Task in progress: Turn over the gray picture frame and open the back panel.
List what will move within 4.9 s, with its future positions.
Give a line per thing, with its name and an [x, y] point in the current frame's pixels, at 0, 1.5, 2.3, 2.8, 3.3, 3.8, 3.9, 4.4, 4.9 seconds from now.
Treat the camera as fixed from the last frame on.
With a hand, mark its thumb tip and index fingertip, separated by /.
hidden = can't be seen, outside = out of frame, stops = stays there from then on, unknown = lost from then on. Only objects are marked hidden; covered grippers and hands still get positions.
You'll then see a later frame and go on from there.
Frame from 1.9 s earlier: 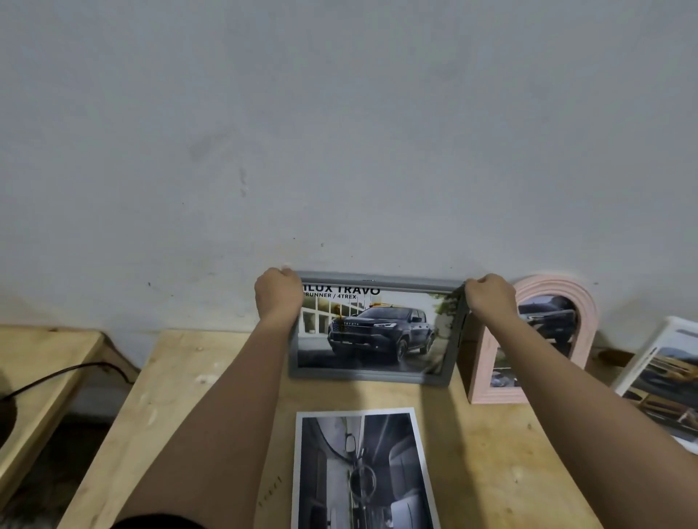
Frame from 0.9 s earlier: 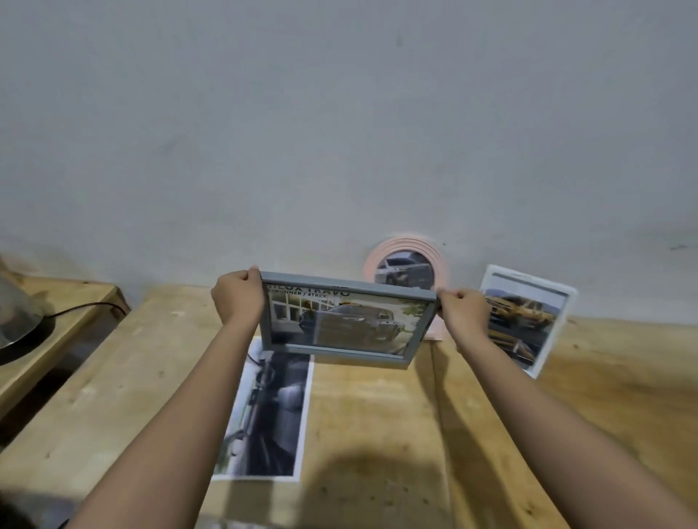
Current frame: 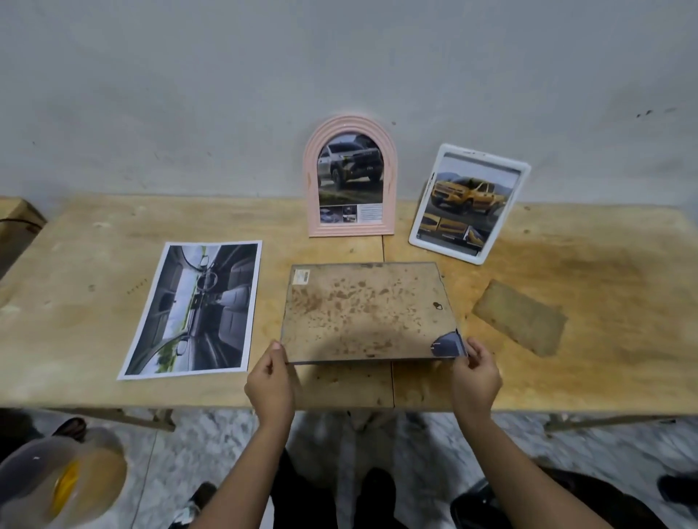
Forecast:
stained brown back panel: [368, 311] [368, 312] [367, 315] [372, 315] [394, 317] [543, 345] [563, 357] [571, 351] [563, 351]
left hand: [273, 344]/[278, 342] [317, 365]/[282, 338] [316, 369]/[284, 341] [315, 366]/[284, 344] [314, 359]/[288, 344] [303, 361]/[281, 342] stops
right hand: [466, 356]/[473, 339] [411, 344]/[417, 346] [416, 349]/[416, 355] [429, 334]/[430, 330] [425, 339]/[431, 327] [549, 390]/[549, 390] [560, 396]/[560, 395] [521, 375]/[512, 376] [427, 354]/[430, 343]

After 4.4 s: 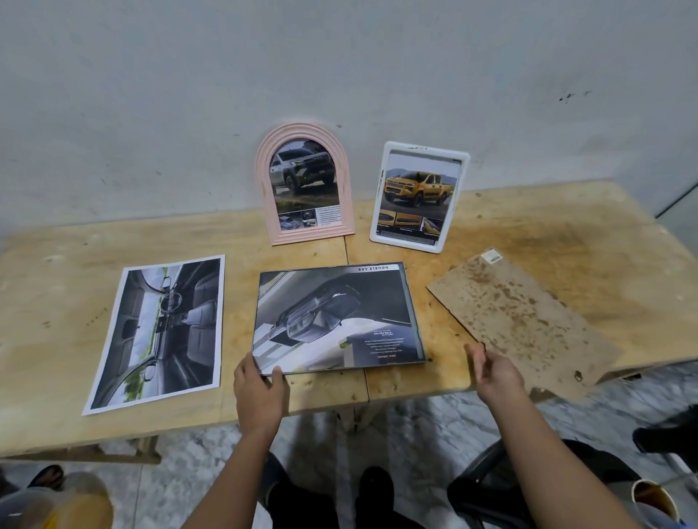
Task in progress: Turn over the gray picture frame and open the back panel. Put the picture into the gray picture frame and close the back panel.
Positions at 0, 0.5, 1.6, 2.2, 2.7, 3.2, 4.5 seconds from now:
Hilux truck and side mirror picture: [336, 319] [334, 318] [369, 291] [254, 308] [27, 337] [32, 357] [21, 352]
left hand: [274, 366]/[250, 352] [274, 367]/[249, 351] [272, 369]/[249, 352] [157, 334]/[169, 325] outside outside [117, 349]/[97, 348]
right hand: [484, 352]/[478, 355] [394, 344]/[396, 334] [451, 302]/[444, 292] [331, 280]/[325, 273] [52, 327]/[52, 320] [59, 352]/[72, 322] [186, 337]/[207, 325]

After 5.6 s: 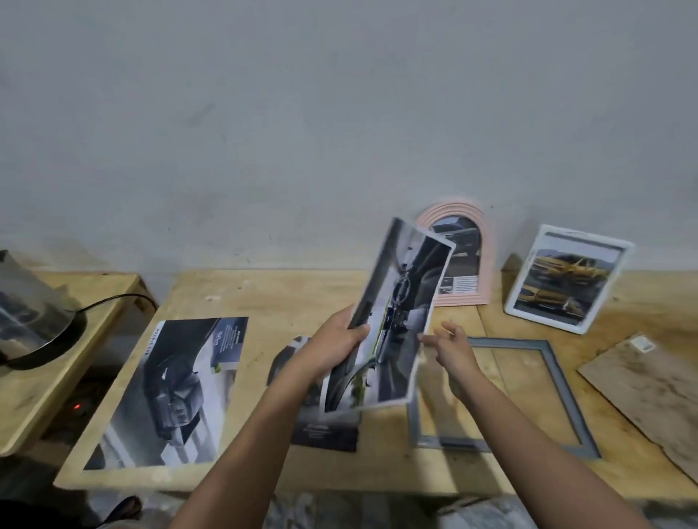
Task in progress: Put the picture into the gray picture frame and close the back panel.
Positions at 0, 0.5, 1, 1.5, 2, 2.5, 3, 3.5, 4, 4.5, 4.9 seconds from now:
stained brown back panel: [657, 398] [657, 398] [657, 398] [657, 398] [657, 398] [651, 433] [660, 439] [552, 406] [466, 397] stops
white-bordered car interior picture: [387, 316] [486, 373] [469, 396] [460, 394] [442, 397] [407, 395] stops
left hand: [368, 326]/[377, 307] [482, 402]/[515, 366] [494, 451]/[468, 406] [476, 431]/[456, 398] [513, 407]/[498, 395] [618, 388]/[597, 364] [606, 364]/[607, 374] [502, 378]/[510, 394] [423, 418]/[422, 416] [423, 420]/[411, 415] [413, 415]/[421, 424]
right hand: [419, 334]/[436, 324] [586, 386]/[576, 384] [543, 434]/[546, 398] [518, 423]/[520, 390] [589, 432]/[577, 418] outside outside outside [574, 408]/[575, 402] [558, 413]/[573, 399] [547, 454]/[580, 394]

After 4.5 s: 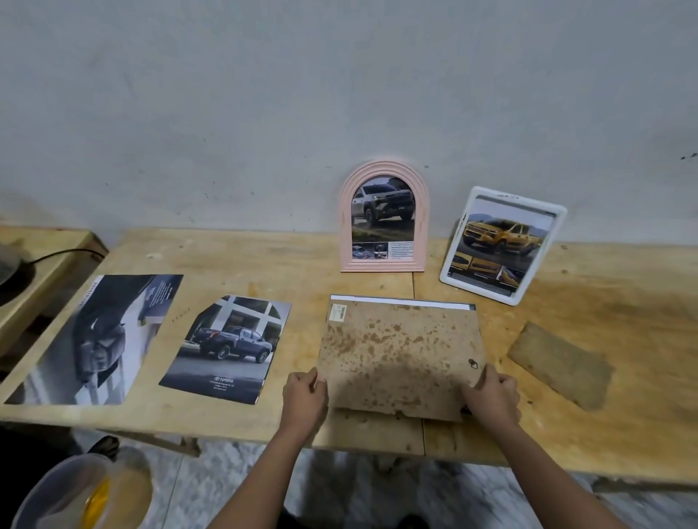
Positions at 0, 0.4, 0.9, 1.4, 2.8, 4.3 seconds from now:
left hand: [321, 380]/[315, 374] [312, 374]/[320, 384] [316, 369]/[319, 382] [358, 375]/[325, 378] [363, 378]/[361, 334] [375, 396]/[368, 323]
right hand: [458, 380]/[480, 368] [432, 418]/[486, 364] [436, 410]/[481, 364] [437, 408]/[483, 360] [433, 400]/[432, 335] [431, 382]/[433, 317]

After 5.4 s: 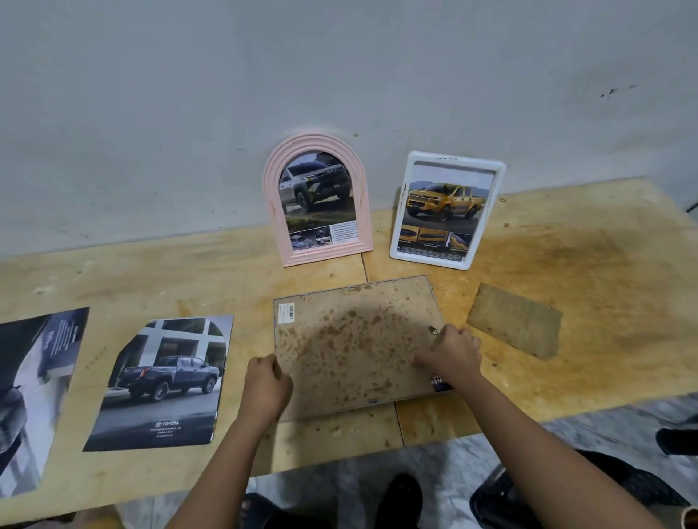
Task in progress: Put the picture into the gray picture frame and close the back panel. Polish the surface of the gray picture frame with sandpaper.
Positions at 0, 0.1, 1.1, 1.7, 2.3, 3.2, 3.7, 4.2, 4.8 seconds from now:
gray picture frame: [361, 347] [361, 347] [370, 285] [359, 338] [350, 342] [350, 341] [351, 343] [351, 349] [351, 349]
brown sandpaper: [515, 320] [515, 320] [515, 320] [515, 320] [515, 320] [518, 318] [467, 306] [334, 297] [343, 330]
left hand: [280, 374]/[282, 372] [280, 374]/[286, 373] [253, 299]/[264, 290] [250, 368]/[265, 355] [282, 384]/[274, 368] [324, 405]/[261, 368] [316, 404]/[266, 369] [291, 302]/[339, 331] [332, 308]/[341, 298]
right hand: [413, 356]/[441, 336] [413, 358]/[443, 338] [482, 281]/[475, 274] [459, 340]/[449, 329] [443, 358]/[441, 339] [489, 319]/[488, 317] [491, 303]/[487, 310] [352, 280]/[347, 282] [368, 306]/[361, 317]

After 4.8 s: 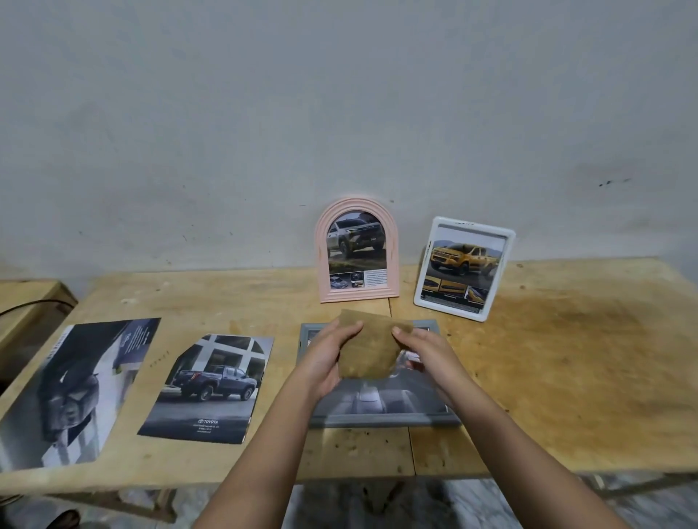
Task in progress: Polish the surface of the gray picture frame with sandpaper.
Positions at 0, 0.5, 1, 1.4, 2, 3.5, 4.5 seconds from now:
brown sandpaper: [371, 344] [406, 356] [381, 357] [348, 336] [279, 310] [276, 300] [392, 302]
left hand: [364, 324]/[371, 319] [384, 360]/[380, 356] [378, 355]/[379, 357] [367, 373]/[375, 359] [288, 414]/[286, 409] [299, 367]/[292, 375] [299, 372]/[297, 381]
right hand: [392, 327]/[386, 338] [414, 335]/[414, 342] [402, 352]/[395, 358] [377, 337]/[346, 357] [319, 328]/[317, 317] [308, 332]/[295, 320] [423, 319]/[423, 319]

